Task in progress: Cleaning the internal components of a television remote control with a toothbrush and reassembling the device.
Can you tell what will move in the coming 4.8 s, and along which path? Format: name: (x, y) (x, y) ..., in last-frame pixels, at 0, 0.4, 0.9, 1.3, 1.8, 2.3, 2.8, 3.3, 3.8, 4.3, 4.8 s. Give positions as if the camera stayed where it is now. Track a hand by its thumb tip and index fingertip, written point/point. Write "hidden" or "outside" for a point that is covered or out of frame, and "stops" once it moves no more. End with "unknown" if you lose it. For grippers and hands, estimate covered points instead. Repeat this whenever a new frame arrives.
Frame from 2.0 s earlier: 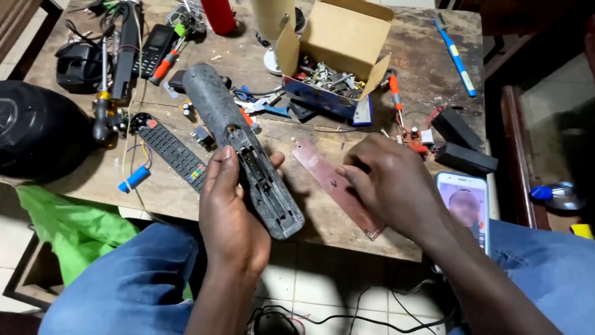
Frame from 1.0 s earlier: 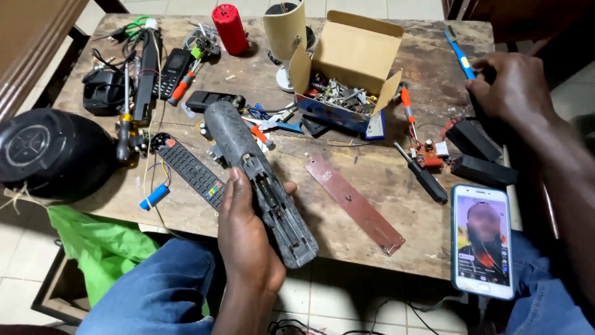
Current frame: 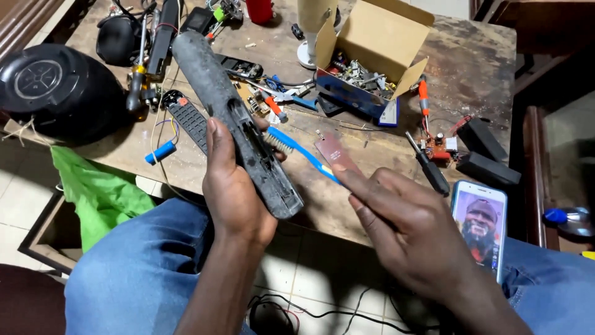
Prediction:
dark gray remote back casing: (237, 126) (245, 120) (251, 127) (218, 113) (228, 113) (264, 125) (265, 134) (260, 134) (200, 122) (231, 125) (232, 126)
blue toothbrush: (326, 170) (301, 186) (303, 194) (292, 220) (307, 235) (327, 206) (331, 206) (326, 217) (305, 221) (295, 222) (290, 222)
left hand: (212, 124)/(241, 114) (227, 121)/(250, 123) (233, 124)/(254, 125) (195, 113)/(223, 112) (198, 105)/(246, 114) (243, 110)/(277, 127) (243, 114)/(280, 134) (238, 114)/(277, 130) (167, 113)/(209, 106) (204, 121)/(247, 118) (204, 117)/(248, 123)
right hand: (356, 203)/(337, 169) (333, 232)/(315, 193) (329, 239)/(309, 197) (322, 262)/(298, 223) (345, 268)/(310, 233) (378, 227)/(340, 205) (369, 220)/(341, 198) (362, 228)/(335, 211) (336, 246)/(314, 215) (320, 262)/(303, 219) (315, 265)/(296, 224)

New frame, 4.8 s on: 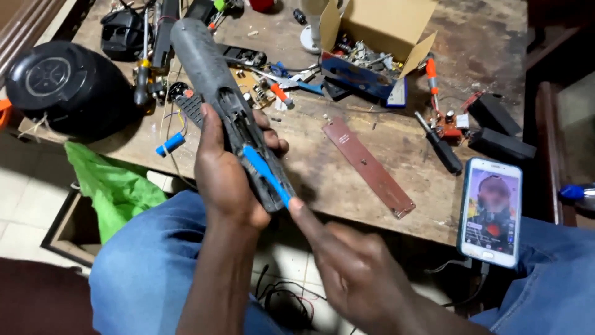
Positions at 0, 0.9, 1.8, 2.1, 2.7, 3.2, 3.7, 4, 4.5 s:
dark gray remote back casing: (232, 114) (283, 130) (286, 136) (277, 119) (323, 142) (327, 145) (339, 158) (302, 149) (260, 143)
blue toothbrush: (292, 204) (327, 151) (347, 159) (328, 185) (380, 118) (388, 106) (417, 102) (367, 134) (338, 181)
left hand: (203, 106)/(247, 110) (259, 110)/(303, 140) (267, 111)/(300, 134) (187, 106)/(291, 122) (236, 112)/(335, 149) (248, 105)/(347, 140) (311, 124)/(355, 156) (289, 124)/(320, 136) (242, 117)/(280, 128)
right hand: (320, 247)/(299, 206) (359, 180)/(334, 154) (375, 195)/(350, 159) (388, 211)/(338, 187) (411, 152)/(391, 119) (413, 145)/(401, 122) (435, 137)/(428, 102) (386, 168)/(380, 138) (365, 204)/(349, 180)

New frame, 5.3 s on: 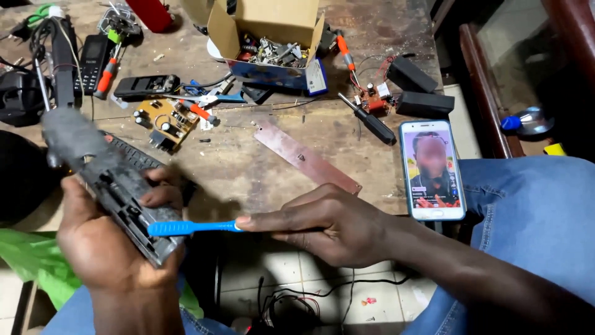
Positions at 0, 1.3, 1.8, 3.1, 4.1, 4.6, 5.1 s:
dark gray remote back casing: (113, 186) (156, 146) (255, 165) (224, 159) (178, 148) (79, 153) (140, 146)
blue toothbrush: (235, 225) (255, 173) (286, 123) (274, 160) (236, 205) (227, 244) (236, 222)
left hand: (68, 178)/(110, 147) (116, 157)/(179, 150) (234, 153)/(273, 170) (189, 147)/(229, 139) (150, 161)/(198, 135) (58, 166)/(91, 135) (110, 161)/(150, 130)
right hand: (276, 240)/(245, 220) (289, 196)/(267, 172) (312, 155)/(296, 128) (300, 185)/(278, 156) (280, 238)/(242, 207) (273, 277)/(235, 244) (281, 253)/(243, 220)

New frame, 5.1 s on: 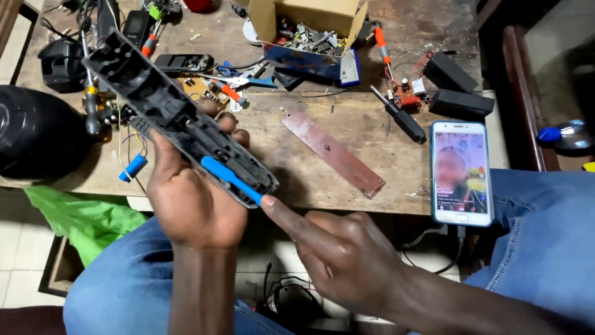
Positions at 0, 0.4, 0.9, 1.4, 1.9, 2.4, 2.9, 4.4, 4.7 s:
dark gray remote back casing: (180, 118) (226, 125) (212, 121) (192, 121) (153, 129) (135, 129) (110, 142) (165, 120) (189, 132)
blue toothbrush: (263, 201) (270, 181) (267, 192) (258, 189) (273, 186) (260, 200) (254, 214) (258, 195) (269, 182)
left hand: (152, 130)/(191, 104) (200, 137)/(253, 118) (187, 135)/(229, 108) (169, 135)/(214, 112) (115, 132)/(162, 104) (100, 139)/(151, 110) (71, 164)/(124, 115) (128, 131)/(193, 96) (150, 127)/(204, 117)
right hand: (302, 236)/(270, 199) (304, 222)/(277, 183) (306, 233)/(276, 192) (296, 225)/(264, 189) (311, 214)/(283, 185) (301, 236)/(266, 203) (289, 247)/(258, 215) (307, 218)/(264, 196) (300, 216)/(279, 184)

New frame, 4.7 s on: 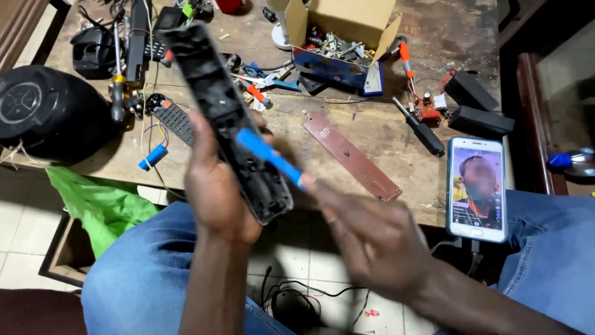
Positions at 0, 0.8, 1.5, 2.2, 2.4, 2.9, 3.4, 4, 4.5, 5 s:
dark gray remote back casing: (229, 124) (268, 110) (281, 102) (284, 128) (274, 130) (287, 147) (288, 171) (287, 158) (291, 170) (291, 154)
blue toothbrush: (301, 180) (330, 164) (343, 150) (340, 129) (339, 131) (345, 145) (321, 166) (335, 174) (369, 133) (378, 128)
left hand: (192, 115)/(245, 111) (264, 124)/(252, 91) (281, 121)/(260, 85) (262, 119)/(279, 99) (250, 114)/(283, 115) (244, 114)/(291, 119) (212, 113)/(280, 110) (236, 110)/(288, 114) (233, 113)/(290, 105) (301, 127)/(313, 106)
right hand: (327, 215)/(312, 182) (349, 187)/(318, 156) (347, 186)/(328, 155) (356, 177)/(333, 140) (357, 170)/(333, 138) (345, 180)/(335, 140) (343, 200)/(320, 165) (345, 204)/(322, 170) (379, 156)/(360, 126) (393, 158)/(375, 125)

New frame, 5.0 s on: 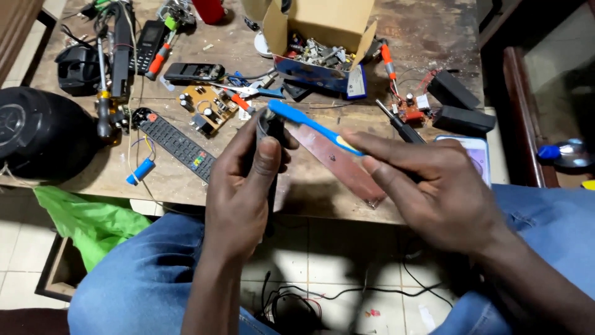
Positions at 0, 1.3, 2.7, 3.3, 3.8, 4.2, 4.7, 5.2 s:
dark gray remote back casing: (267, 167) (221, 181) (259, 191) (271, 186) (276, 188) (299, 170) (338, 147) (337, 142)
blue toothbrush: (342, 142) (325, 164) (309, 166) stops
long reddish-brown circuit board: (337, 163) (337, 163) (332, 149) (291, 175) (285, 177) (302, 166) (332, 144) (331, 148)
left hand: (272, 142)/(288, 118) (124, 138)/(182, 109) (186, 137)/(205, 109) (209, 136)/(231, 106) (216, 146)/(228, 121) (231, 131)/(233, 111) (226, 160)/(179, 159) (210, 158)/(190, 149)
right hand: (369, 166)/(350, 134) (334, 182)/(329, 160) (344, 170)/(344, 157) (313, 198)/(308, 167) (298, 217)/(304, 170) (313, 206)/(320, 159) (338, 173)/(353, 136) (335, 177)/(347, 142)

